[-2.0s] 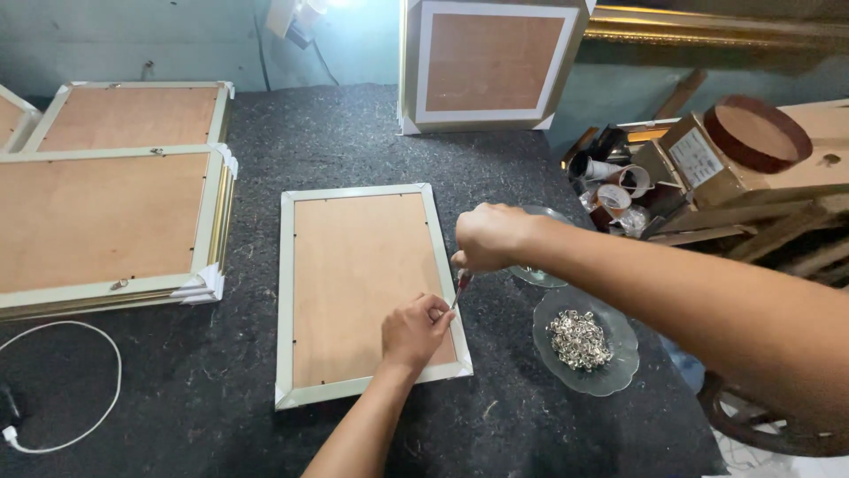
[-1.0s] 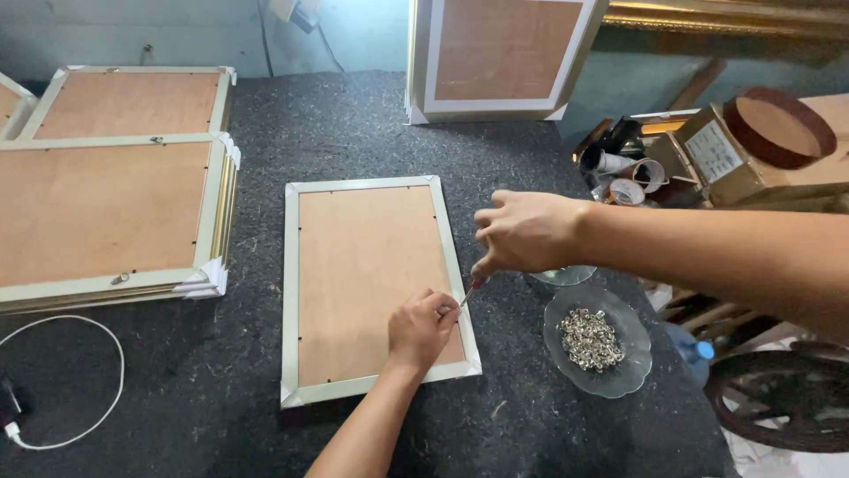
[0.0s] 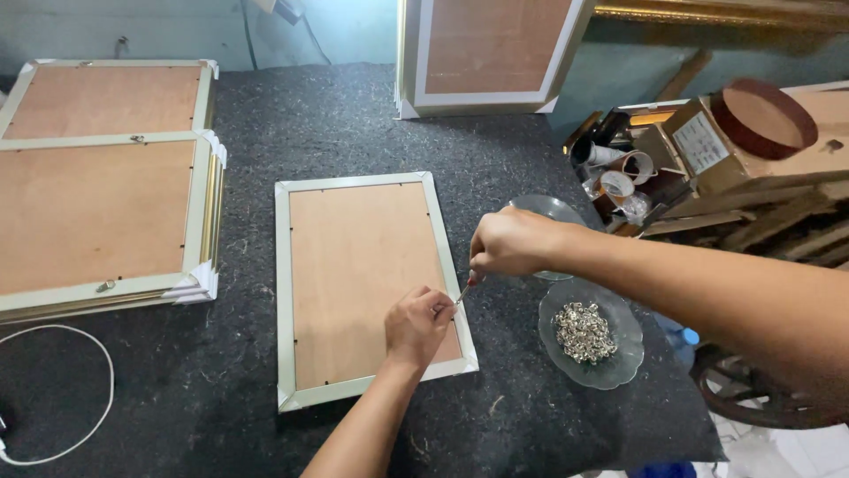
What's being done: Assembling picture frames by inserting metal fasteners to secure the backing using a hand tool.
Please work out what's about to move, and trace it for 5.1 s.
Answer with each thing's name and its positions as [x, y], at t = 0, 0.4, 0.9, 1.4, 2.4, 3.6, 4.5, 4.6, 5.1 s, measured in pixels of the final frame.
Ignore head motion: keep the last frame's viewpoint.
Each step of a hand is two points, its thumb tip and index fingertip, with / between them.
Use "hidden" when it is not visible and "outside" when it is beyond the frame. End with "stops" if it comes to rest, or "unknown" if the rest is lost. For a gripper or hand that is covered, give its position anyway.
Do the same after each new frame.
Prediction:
red-collared screwdriver: [471, 283] [476, 289] [487, 284] [478, 286] [488, 329] stops
small metal ring hanger: hidden hidden hidden hidden hidden hidden [593, 288] [579, 290] [531, 281]
left hand: [453, 309]/[451, 308] [451, 312]/[451, 307] [452, 311]/[451, 307] [450, 313]/[452, 309] [293, 374]/[268, 340] [488, 371]/[492, 345] [604, 294]/[601, 291] [579, 290]/[578, 286] [528, 279]/[529, 280]
right hand: [474, 268]/[473, 279] [505, 273]/[485, 284] [499, 279]/[507, 260] [480, 272]/[478, 280] [479, 365]/[474, 334] [586, 340]/[587, 344] [592, 293]/[583, 298] [586, 280]/[573, 281] [543, 257]/[541, 249]

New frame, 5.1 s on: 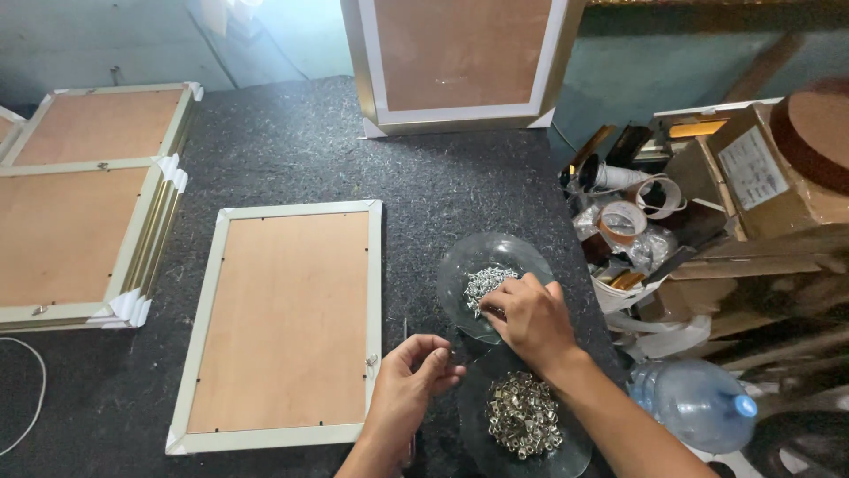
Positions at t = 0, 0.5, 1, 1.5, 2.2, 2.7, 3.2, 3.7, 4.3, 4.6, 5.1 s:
small metal ring hanger: [450, 352] [438, 374] [369, 387] [295, 404] [281, 396] [294, 398] [285, 387] [267, 385] [262, 408] [274, 408] [259, 372]
small silver screw: hidden hidden hidden hidden hidden hidden [455, 303] [296, 384] [280, 403] [278, 405] [262, 373]
left hand: [445, 349]/[448, 350] [434, 378]/[434, 374] [368, 390]/[368, 390] [288, 413]/[294, 406] [272, 403]/[278, 398] [288, 406]/[292, 401] [275, 396]/[286, 388] [259, 397]/[267, 386] [254, 416]/[262, 408] [263, 417]/[270, 414] [251, 383]/[263, 377]
right hand: [483, 317]/[483, 308] [478, 314]/[483, 308] [481, 306]/[485, 313] [469, 310]/[472, 318] [458, 331]/[456, 325] [426, 341]/[432, 345] [457, 316]/[452, 302] [308, 403]/[298, 383] [280, 423]/[284, 412] [275, 420]/[292, 403] [335, 429]/[351, 407]

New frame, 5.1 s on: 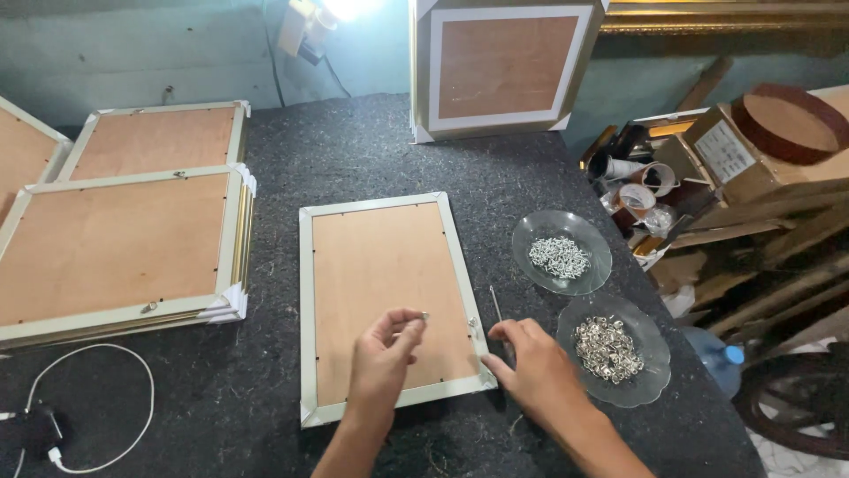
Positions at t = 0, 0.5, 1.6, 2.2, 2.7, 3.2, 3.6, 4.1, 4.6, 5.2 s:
red-collared screwdriver: [505, 340] [501, 332] [372, 387] [356, 392] [362, 391] [363, 393] [364, 390] [364, 391] [338, 363] [298, 346]
small metal ring hanger: [424, 315] [309, 332] [318, 353] [320, 354] [319, 355] [322, 355] [323, 356] stops
small silver screw: [427, 315] [310, 331] [321, 352] [324, 354] [322, 356] [325, 355] stops
left hand: [422, 323]/[426, 319] [306, 340]/[304, 335] [316, 357]/[317, 356] [320, 358]/[320, 360] [320, 361]/[320, 361] [319, 360]/[321, 361] [320, 360]/[322, 361] [320, 362]/[321, 359] [318, 363]/[321, 361] [326, 361]/[327, 354]
right hand: [486, 360]/[493, 342] [505, 369]/[516, 325] [390, 407]/[377, 381] [373, 412]/[363, 387] [376, 408]/[366, 386] [379, 411]/[367, 388] [378, 409]/[367, 385] [385, 395]/[369, 392] [374, 376]/[353, 358] [309, 339]/[299, 335]

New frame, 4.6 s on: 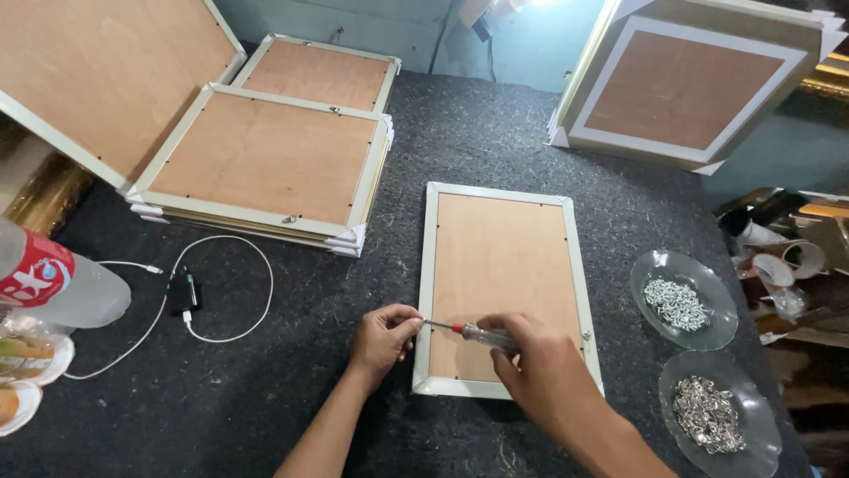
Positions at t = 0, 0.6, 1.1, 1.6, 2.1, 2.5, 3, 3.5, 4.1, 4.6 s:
red-collared screwdriver: [466, 329] [443, 301] [435, 306] [446, 305] [450, 308] [451, 308] [452, 305] [448, 303] [446, 307] [445, 310]
small metal ring hanger: [422, 320] [424, 322] [425, 320] [432, 335] stops
left hand: [418, 322]/[421, 322] [423, 324]/[424, 318] [424, 323]/[422, 316] [433, 357]/[428, 328] [446, 364]/[436, 332] stops
right hand: [498, 354]/[481, 330] [456, 298]/[444, 291] [439, 294]/[443, 294] [462, 284]/[453, 305] [483, 274]/[440, 286] [436, 291]/[478, 294] [436, 272]/[488, 284] [427, 279]/[478, 287] [462, 288]/[456, 300] [468, 300]/[470, 291]

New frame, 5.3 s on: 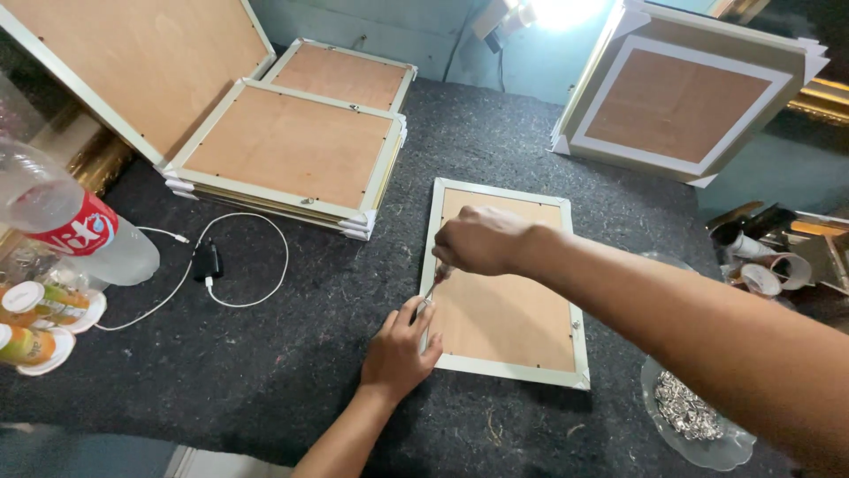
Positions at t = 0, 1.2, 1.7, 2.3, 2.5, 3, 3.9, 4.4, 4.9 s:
right hand: [435, 246]/[458, 268] [427, 260]/[447, 260] [442, 253]/[454, 252] [434, 258]/[436, 274] [467, 248]/[440, 264] [427, 262]/[464, 253] [425, 262]/[435, 278] [431, 275]/[437, 277] [447, 270]/[434, 281]

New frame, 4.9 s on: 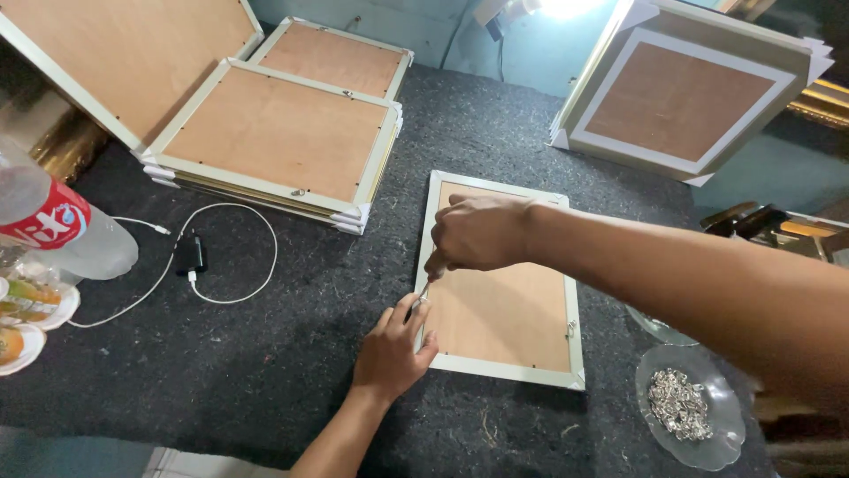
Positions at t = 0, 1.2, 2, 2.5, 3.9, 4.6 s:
right hand: [446, 268]/[432, 279] [433, 264]/[435, 270] [425, 254]/[439, 267] [428, 266]/[434, 276] [432, 265]/[447, 267] [439, 270]/[464, 273]

